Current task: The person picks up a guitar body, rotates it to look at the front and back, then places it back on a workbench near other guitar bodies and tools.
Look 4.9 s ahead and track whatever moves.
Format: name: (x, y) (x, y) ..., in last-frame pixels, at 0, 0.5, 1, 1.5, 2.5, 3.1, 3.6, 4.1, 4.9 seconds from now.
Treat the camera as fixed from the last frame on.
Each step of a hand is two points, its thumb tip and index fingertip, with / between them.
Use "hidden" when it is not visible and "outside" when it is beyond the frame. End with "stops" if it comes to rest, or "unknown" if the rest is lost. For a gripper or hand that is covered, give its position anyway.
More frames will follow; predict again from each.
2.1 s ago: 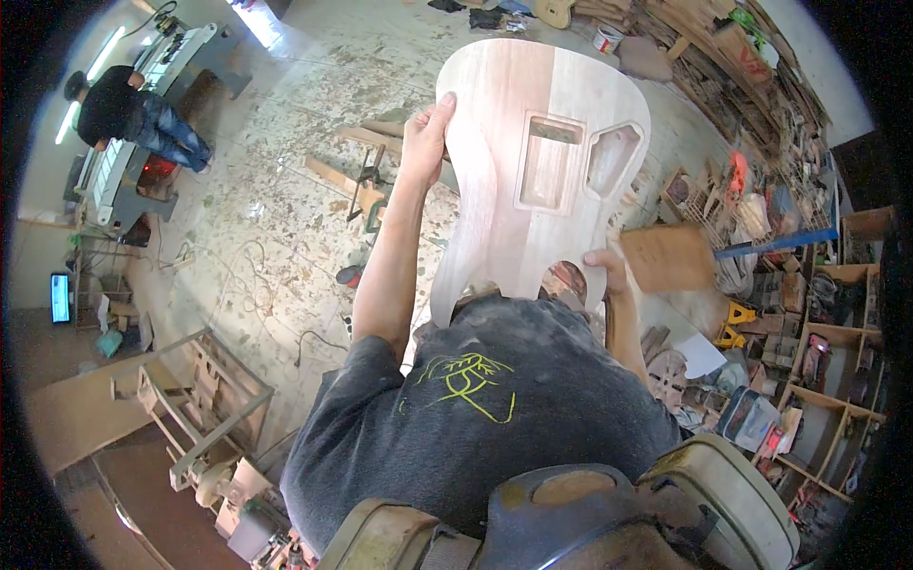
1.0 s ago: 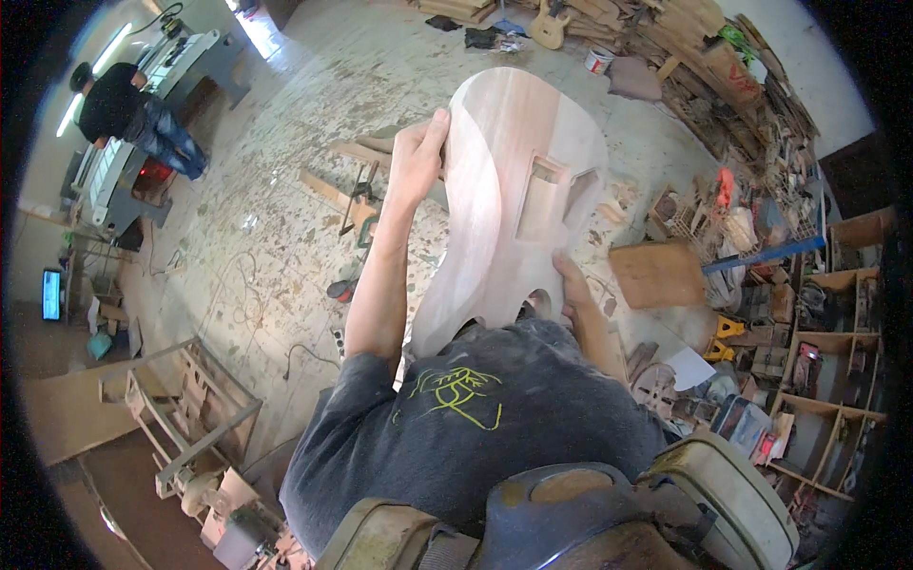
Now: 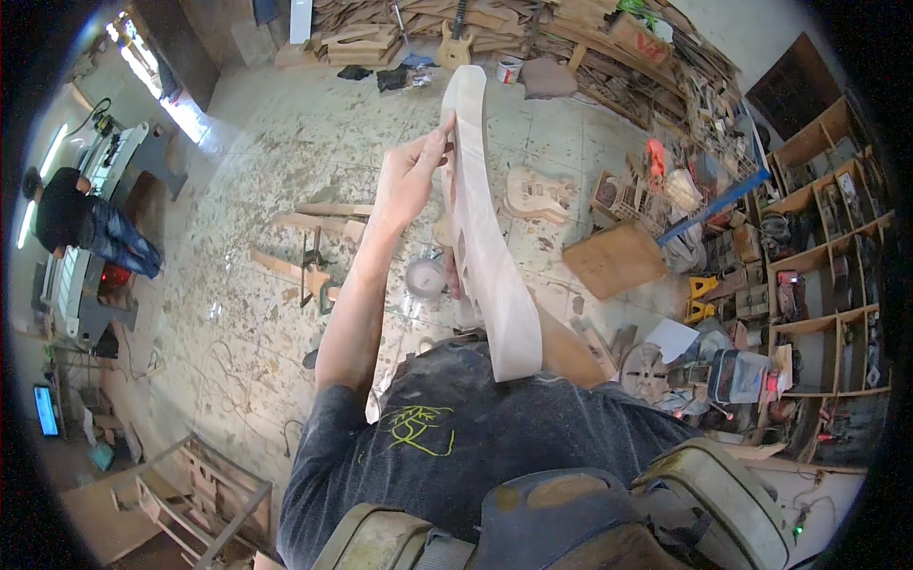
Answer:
unfinished wooden guitar body: (478, 221) (485, 231) (492, 234) (495, 250) (440, 254) (378, 321) (495, 421) (425, 502) outside
left hand: (436, 133)/(448, 120) (444, 163)/(449, 143) (465, 230)/(464, 204) (399, 159)/(392, 147) (308, 192)/(329, 192) (354, 442)/(351, 413) (487, 502)/(480, 495) (483, 553)/(470, 545) outside
right hand: (475, 245)/(448, 262) (484, 248)/(460, 261) (486, 260)/(461, 284) (494, 278)/(472, 303) (457, 288)/(448, 319) (414, 306)/(439, 325) (451, 420)/(468, 400) (318, 397)/(354, 430) (331, 528)/(321, 534)

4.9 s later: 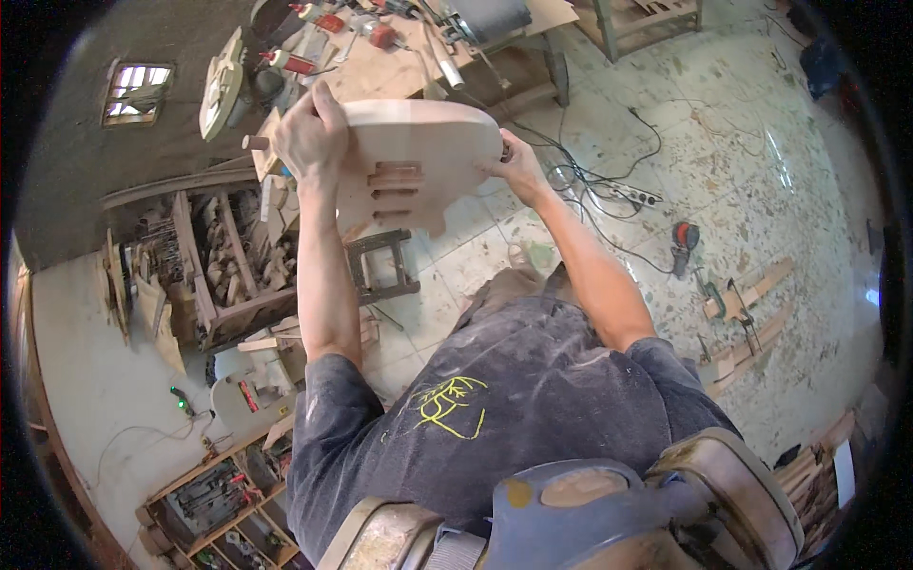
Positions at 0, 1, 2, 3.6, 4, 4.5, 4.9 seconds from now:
unfinished wooden guitar body: (411, 160) (490, 263) (538, 300) (374, 210) (366, 126) (371, 111) (353, 100)
left hand: (332, 81)/(334, 100) (467, 215)/(458, 237) (516, 265)/(503, 286) (349, 149)/(368, 161) (386, 60)/(395, 65) (425, 76)/(426, 69) (354, 93)/(363, 85)
right hand: (476, 169)/(480, 142) (560, 270)/(557, 285) (628, 200)/(630, 201) (460, 174)/(452, 171) (422, 180)/(432, 162) (398, 176)/(411, 161) (394, 164)/(402, 150)

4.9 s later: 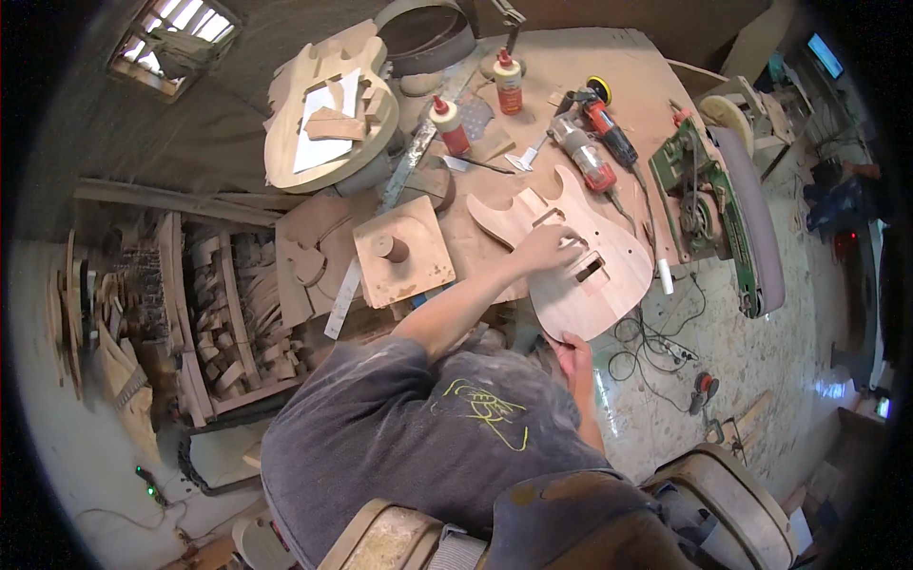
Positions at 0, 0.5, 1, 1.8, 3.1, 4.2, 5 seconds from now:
unfinished wooden guitar body: (568, 254) (552, 236) (553, 238) (553, 238) hidden hidden hidden
left hand: (583, 253)/(578, 238) (559, 248)/(554, 236) (527, 297)/(558, 253) (540, 303)/(583, 284) (645, 422)/(654, 420) unknown
right hand: (566, 335)/(566, 315) (556, 314)/(551, 311) (592, 382)/(589, 383) (552, 459)/(551, 460) (541, 532)/(534, 528) (588, 549)/(583, 544) outside

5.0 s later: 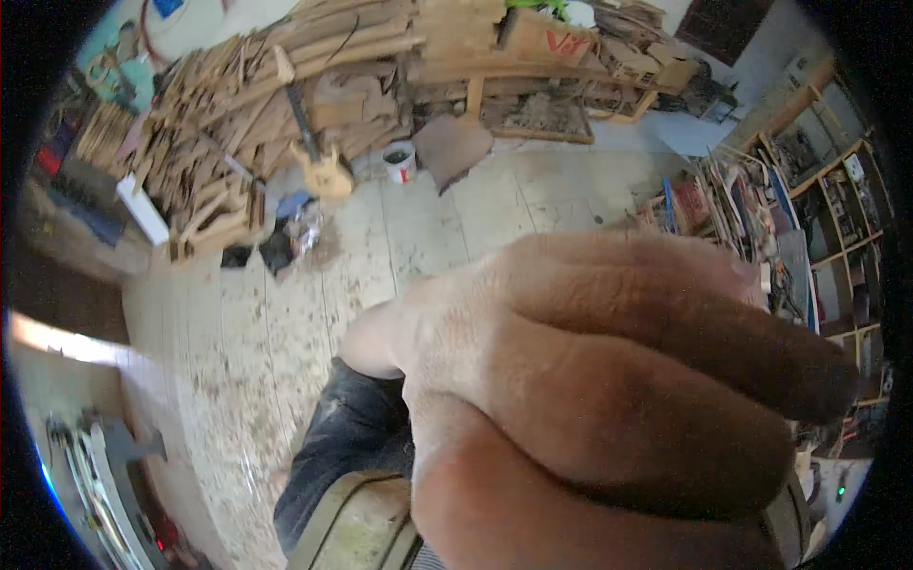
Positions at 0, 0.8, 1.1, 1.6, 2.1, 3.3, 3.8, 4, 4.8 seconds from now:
right hand: (549, 376)/(551, 378) (503, 301)/(508, 303) (501, 305)/(501, 309) (529, 271)/(526, 280) (511, 268)/(510, 281) (567, 276)/(562, 275) (589, 267)/(581, 269) (521, 268)/(506, 274) (615, 209)/(610, 214)

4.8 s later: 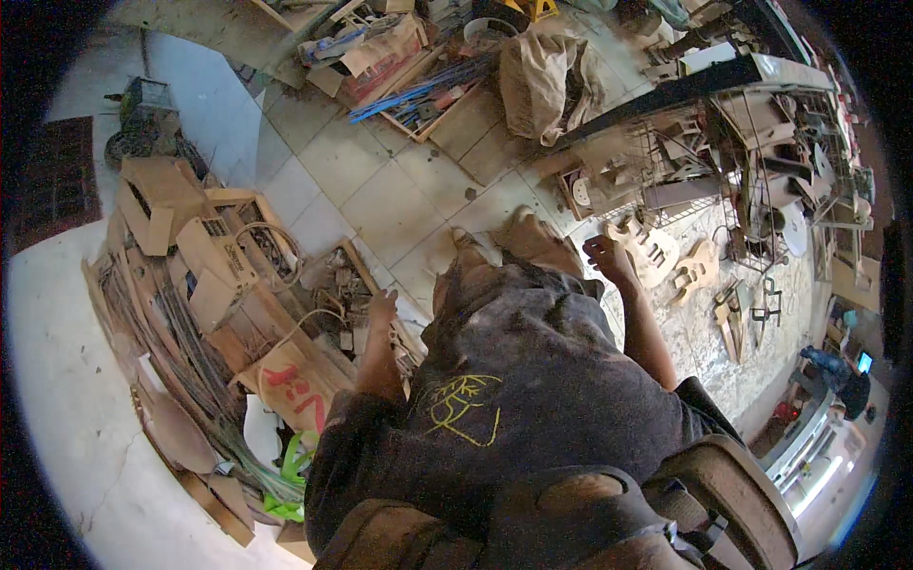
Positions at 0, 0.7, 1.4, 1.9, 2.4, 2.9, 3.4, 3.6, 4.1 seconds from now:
left hand: (393, 288)/(387, 286) (357, 247)/(354, 243) (397, 120)/(394, 98) (402, 111)/(403, 102) (409, 119)/(408, 107) (400, 139)/(397, 122) (424, 156)/(418, 138) (441, 168)/(441, 144) (396, 196)/(396, 173)
right hand: (587, 247)/(586, 247) (535, 231)/(536, 239) (459, 264)/(492, 271) (470, 262)/(506, 272) (472, 253)/(514, 264) (469, 258)/(498, 268) (504, 248)/(516, 256) (525, 265)/(533, 276) (483, 359)/(488, 369)

